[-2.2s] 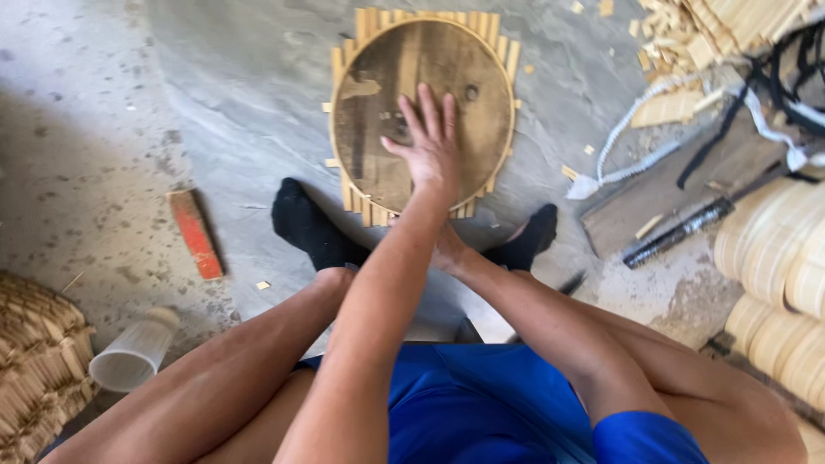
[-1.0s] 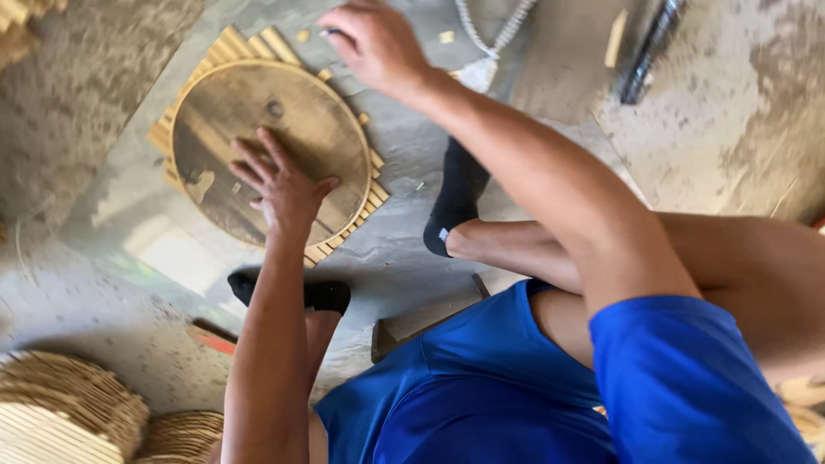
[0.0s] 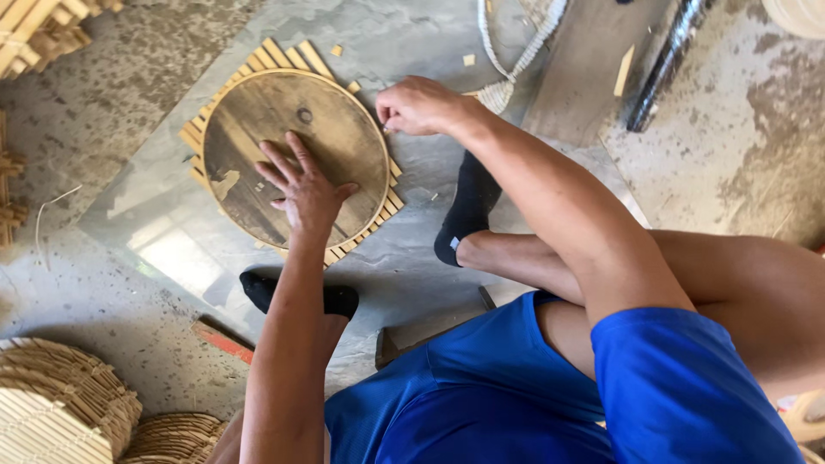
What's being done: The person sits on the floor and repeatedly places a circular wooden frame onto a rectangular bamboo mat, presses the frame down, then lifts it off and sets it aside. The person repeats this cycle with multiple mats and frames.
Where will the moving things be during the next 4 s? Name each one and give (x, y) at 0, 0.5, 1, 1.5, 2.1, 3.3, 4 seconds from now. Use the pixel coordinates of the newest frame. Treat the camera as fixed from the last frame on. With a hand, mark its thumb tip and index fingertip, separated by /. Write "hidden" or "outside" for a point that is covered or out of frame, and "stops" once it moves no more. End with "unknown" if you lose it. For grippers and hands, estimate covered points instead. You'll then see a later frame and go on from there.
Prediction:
round wooden frame: (295, 160) (295, 160) (295, 160) (295, 160) (295, 160) (295, 160) (203, 188)
small marking pen: (385, 129) (355, 130) (316, 132) (266, 134) (224, 264) hidden (348, 73)
left hand: (362, 189)/(285, 133) (357, 194)/(284, 135) (349, 195)/(274, 138) (336, 190)/(257, 142) (303, 159)/(253, 143) (294, 179)/(257, 150) (163, 279)/(169, 275)
right hand: (390, 125)/(390, 123) (375, 120)/(378, 118) (363, 117)/(368, 117) (265, 135)/(263, 127) (220, 263)/(220, 259) (292, 53)/(303, 58) (368, 63)/(372, 64)

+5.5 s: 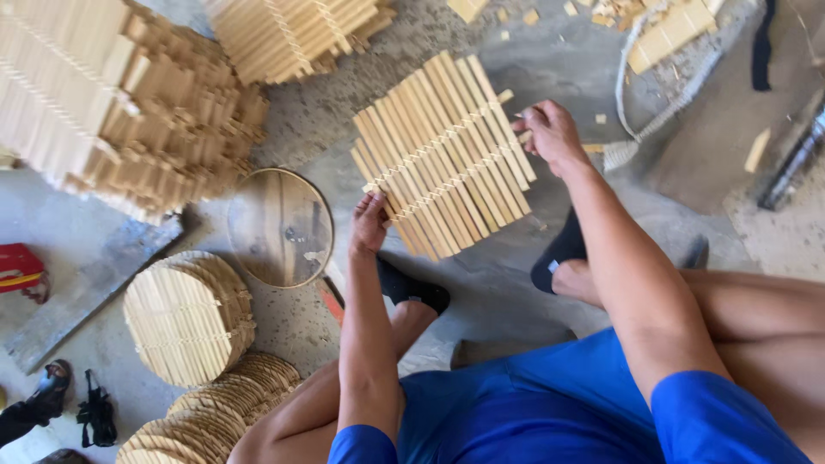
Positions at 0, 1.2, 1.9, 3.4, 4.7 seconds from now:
round wooden frame: (280, 228) (280, 228) (280, 228) (280, 228) (364, 252)
bamboo slat mat: (442, 157) (255, 76) stops
bamboo slat mat: outside outside outside (409, 195) (392, 199)
small marking pen: (518, 116) (553, 111) (565, 103) hidden hidden
left hand: (381, 193)/(386, 193) (353, 65)/(367, 77) outside (355, 230)/(356, 224) (325, 312)/(330, 308)
right hand: (530, 114)/(524, 119) (556, 114)/(560, 111) (571, 104)/(574, 103) (470, 151)/(469, 154) (457, 147)/(448, 159)

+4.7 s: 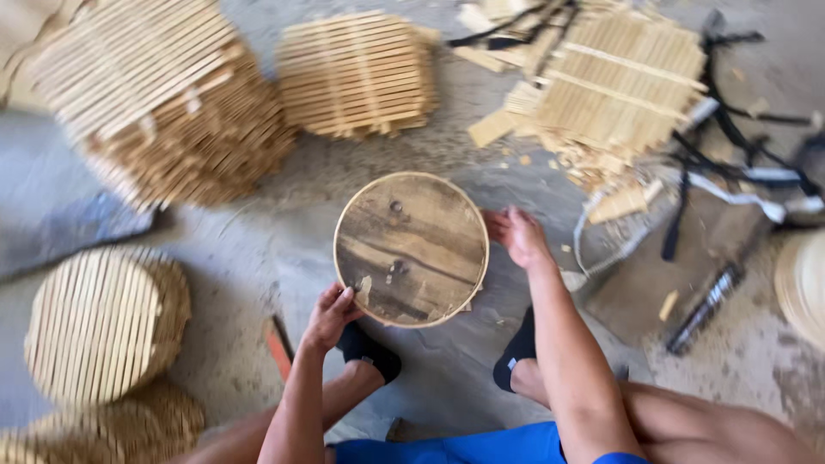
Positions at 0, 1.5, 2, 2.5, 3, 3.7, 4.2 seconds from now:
round wooden frame: (411, 250) (454, 244) (460, 240) (462, 240) (463, 248) (426, 262) (422, 269)
left hand: (350, 289)/(354, 289) (385, 252)/(387, 244) (374, 251)/(374, 249) (377, 247)/(378, 246) (377, 251)/(380, 252) (377, 263)/(376, 262) (378, 263)/(375, 263)
right hand: (513, 203)/(503, 210) (509, 234)/(505, 235) (522, 227)/(523, 236) (519, 230)/(517, 233) (525, 235)/(521, 237) (522, 230)/(517, 239) (519, 239)/(517, 247)

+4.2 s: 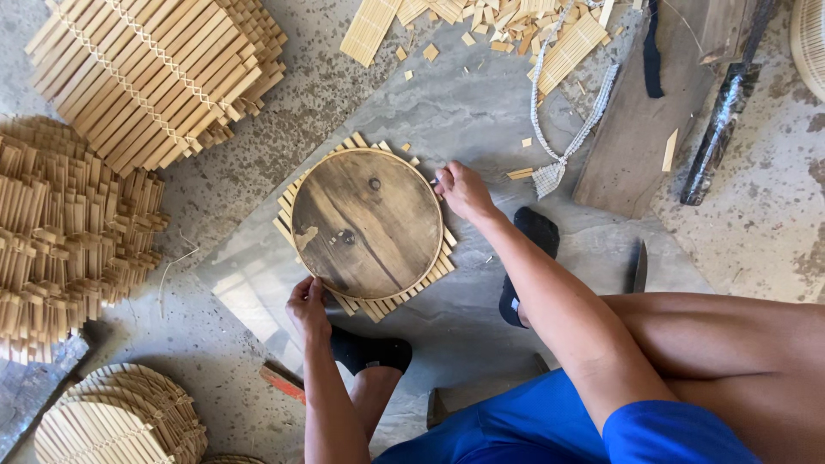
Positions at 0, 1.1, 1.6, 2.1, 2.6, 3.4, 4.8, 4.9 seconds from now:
small marking pen: (436, 182) (438, 182) (431, 164) (453, 154) (445, 165) (444, 164) (445, 173) (445, 174)
left hand: (317, 278)/(315, 278) (314, 283)/(314, 282) (299, 277)/(301, 274) (304, 279)/(307, 274) stops
right hand: (439, 168)/(443, 176) (443, 173)/(442, 178) (439, 156)/(437, 158) (457, 147)/(455, 147) (446, 161)/(447, 161) (444, 157)/(446, 159) (446, 170)/(446, 171) (447, 169)/(448, 170)

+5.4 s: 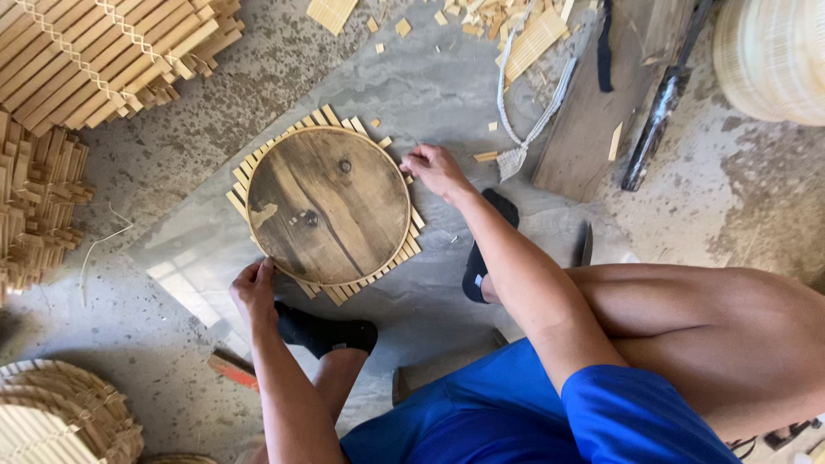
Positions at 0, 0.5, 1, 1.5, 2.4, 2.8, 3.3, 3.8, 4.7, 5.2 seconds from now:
round wooden frame: (329, 206) (321, 202) (314, 198) (312, 204) (316, 209) (314, 213) (308, 212) stops
small marking pen: (404, 162) (397, 166) (393, 161) (394, 160) (395, 166) (389, 167) (392, 162) (259, 173) hidden hidden
left hand: (268, 260)/(268, 260) (259, 263)/(259, 264) (250, 261)/(251, 260) (248, 264)/(250, 262) (255, 269)/(254, 266) (260, 270)/(260, 269) (327, 224)/(284, 190) (305, 217)/(275, 187) (307, 220)/(286, 195) (306, 219)/(275, 184)
right hand: (405, 159)/(406, 163) (398, 160)/(397, 162) (396, 155)/(395, 156) (397, 154)/(397, 157) (395, 159)/(394, 160) (392, 163)/(392, 164) (398, 155)/(398, 160) (262, 168)/(258, 163) (211, 229)/(214, 228) (217, 203)/(216, 199)

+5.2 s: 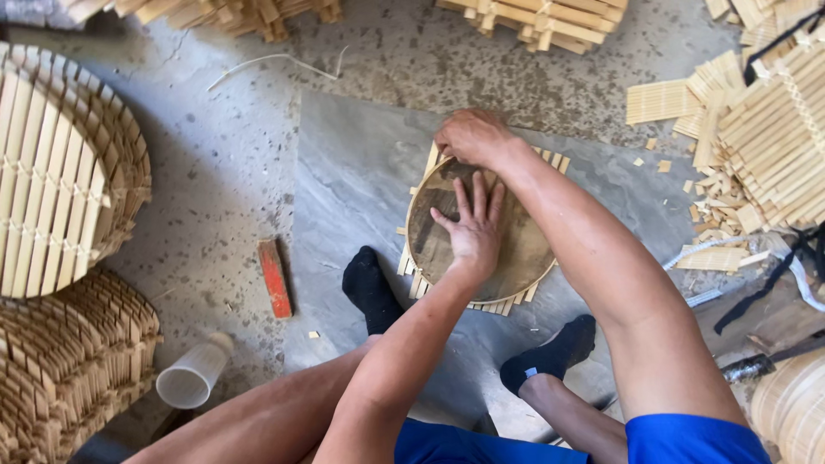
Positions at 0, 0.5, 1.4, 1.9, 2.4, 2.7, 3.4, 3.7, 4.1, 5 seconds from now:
small marking pen: hidden hidden hidden hidden (529, 290) (424, 281) (417, 268) (414, 262) hidden hidden
left hand: (489, 229)/(500, 186) (499, 263)/(504, 186) (502, 268)/(508, 186) (498, 268)/(502, 186) (495, 251)/(502, 177) (490, 223)/(500, 180) (492, 219)/(499, 174) (494, 221)/(498, 172) (494, 225)/(497, 172) (485, 215)/(498, 165)
right hand: (448, 153)/(448, 149) (527, 150)/(528, 146) (572, 228)/(573, 227) (555, 264)/(557, 264) (529, 297)/(528, 290) (433, 290)/(430, 282) (399, 247)/(400, 237) (405, 259)/(405, 249) (411, 268)/(410, 256) (440, 298)/(435, 282)

